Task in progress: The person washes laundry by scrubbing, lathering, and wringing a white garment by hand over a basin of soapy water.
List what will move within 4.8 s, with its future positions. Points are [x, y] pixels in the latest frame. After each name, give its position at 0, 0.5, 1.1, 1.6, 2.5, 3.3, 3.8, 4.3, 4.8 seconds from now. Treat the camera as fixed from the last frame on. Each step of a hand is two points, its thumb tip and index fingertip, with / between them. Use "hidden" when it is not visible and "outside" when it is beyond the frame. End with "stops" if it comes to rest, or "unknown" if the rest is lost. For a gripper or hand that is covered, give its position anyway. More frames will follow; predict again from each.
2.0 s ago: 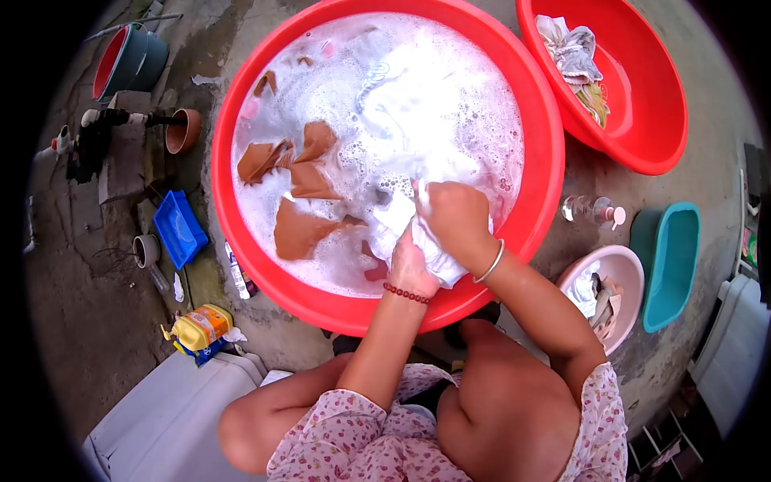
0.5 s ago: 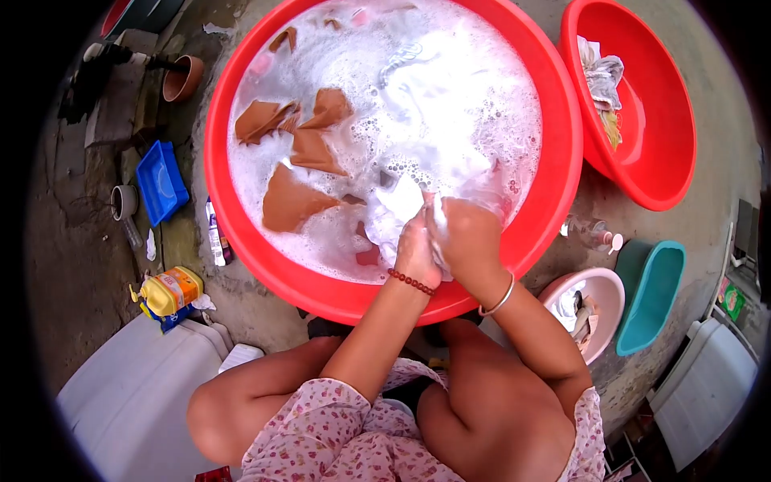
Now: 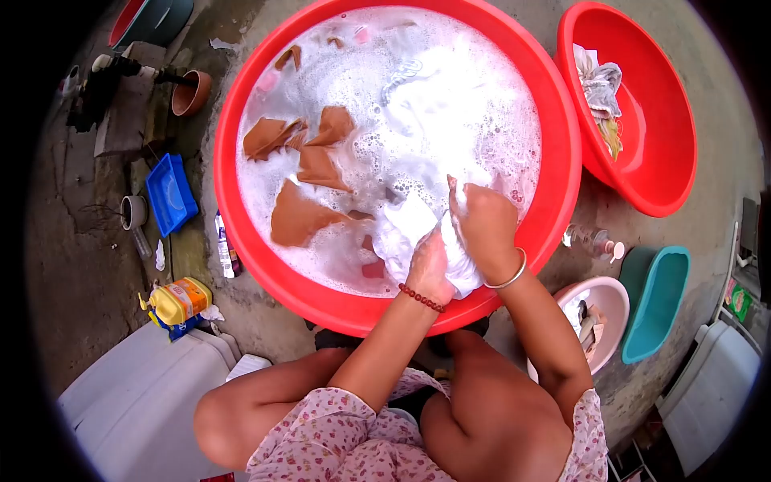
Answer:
white garment: [424, 211] [418, 201] [465, 217] [426, 217] [422, 211] [424, 213] [448, 209] [431, 207] [440, 216]
left hand: [439, 212]/[460, 208] [423, 210]/[441, 218] [433, 204]/[446, 198] [434, 207]/[454, 201] [444, 212]/[457, 215] [440, 214]/[462, 211] [477, 231]/[473, 228] [367, 193]/[408, 172] [420, 201]/[451, 196]
right hand: [448, 196]/[463, 213] [425, 234]/[443, 243] [540, 161]/[505, 175] [438, 209]/[455, 214] [440, 225]/[454, 233] [449, 216]/[462, 219] [493, 156]/[492, 181] [456, 210]/[471, 191] [440, 211]/[459, 210]

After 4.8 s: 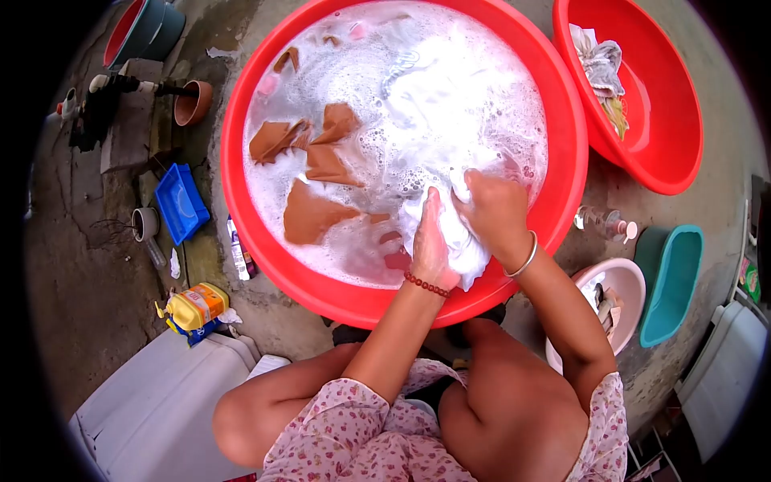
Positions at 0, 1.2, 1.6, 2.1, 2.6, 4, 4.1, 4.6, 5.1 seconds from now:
white garment: [448, 205] [454, 202] [455, 207] [496, 203] [462, 216] [459, 185] [438, 167] [451, 183] [460, 189]
left hand: [428, 191]/[458, 184] [444, 203]/[466, 200] [407, 172]/[429, 170] [462, 239]/[447, 216] [420, 187]/[453, 195] [429, 187]/[434, 178] [426, 183]/[435, 174] [430, 195]/[458, 183] [450, 196]/[475, 192]
right hand: [448, 199]/[467, 197] [448, 210]/[464, 212] [473, 179]/[488, 184] [529, 186]/[517, 160] [424, 286]/[429, 266] [497, 177]/[500, 165] [449, 225]/[455, 210] [430, 250]/[442, 240] [427, 254]/[439, 248]

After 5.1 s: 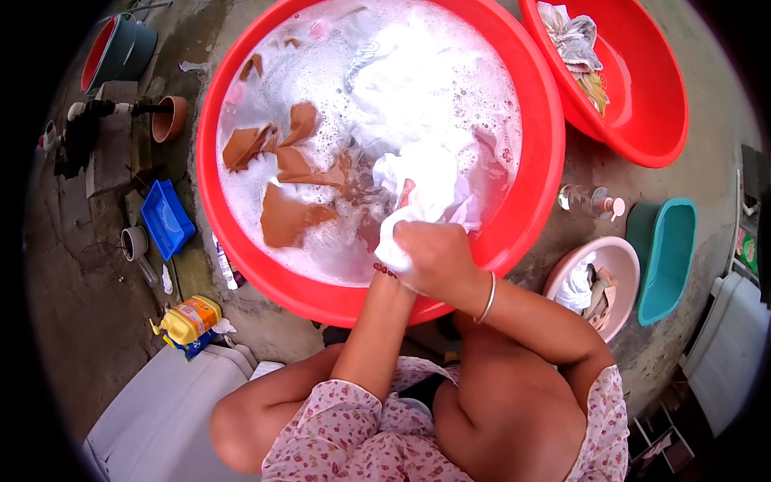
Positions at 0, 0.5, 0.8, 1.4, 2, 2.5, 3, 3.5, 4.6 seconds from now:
white garment: [428, 178] [412, 181] [427, 178] [422, 168] [413, 187] [411, 190] [428, 181] stops
left hand: [419, 187]/[446, 179] [412, 191]/[436, 179] [410, 196]/[435, 185] [409, 189]/[434, 177] [402, 191]/[432, 177] [404, 189]/[433, 175] [407, 186]/[437, 175] [394, 184]/[425, 175] [410, 182]/[443, 173]
right hand: [396, 248]/[408, 241] [414, 193]/[428, 189] [395, 242]/[405, 236] [410, 222]/[416, 207] [409, 206]/[418, 200] [421, 196]/[429, 186] [404, 242]/[410, 230] [398, 242]/[408, 239] [391, 252]/[408, 245]

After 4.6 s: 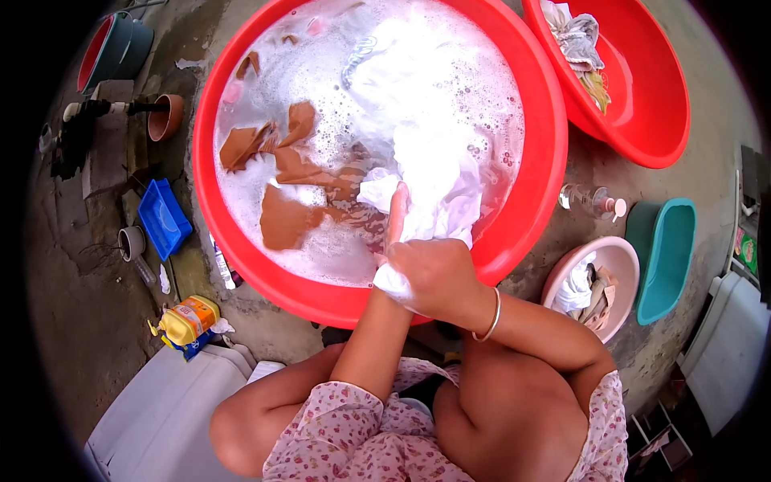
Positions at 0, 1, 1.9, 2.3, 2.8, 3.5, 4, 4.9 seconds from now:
white garment: [431, 187] [421, 191] [436, 182] [433, 173] [411, 184] [429, 187] [427, 194] [413, 186]
left hand: [411, 183]/[445, 173] [370, 171]/[411, 157] [410, 195]/[435, 179] [370, 178]/[393, 168] [414, 189]/[440, 179] [419, 188]/[442, 174] [396, 180]/[426, 166] [408, 199]/[431, 183]
right hand: [392, 254]/[409, 247] [396, 261]/[404, 239] [412, 231]/[425, 217] [490, 146]/[498, 130] [413, 189]/[425, 187] [408, 242]/[423, 236] [447, 181]/[453, 166] [412, 218]/[424, 208]

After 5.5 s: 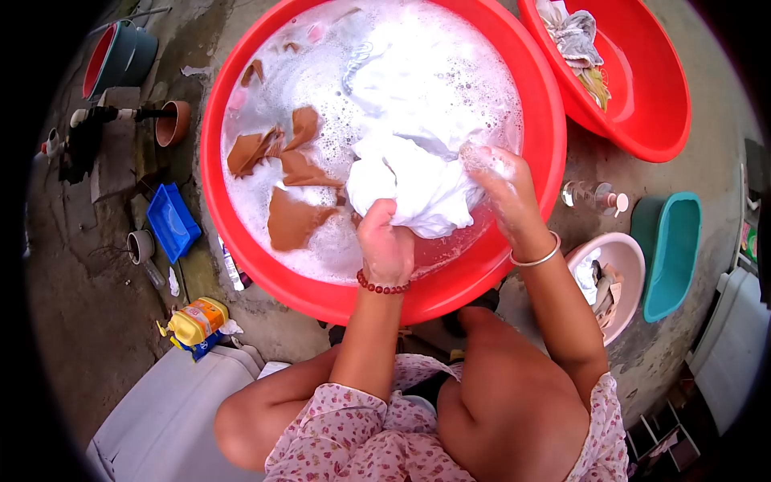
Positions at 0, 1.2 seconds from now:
left hand: [394, 196]/[397, 160] [422, 197]/[441, 184]
right hand: [465, 168]/[463, 160] [439, 175]/[447, 168]

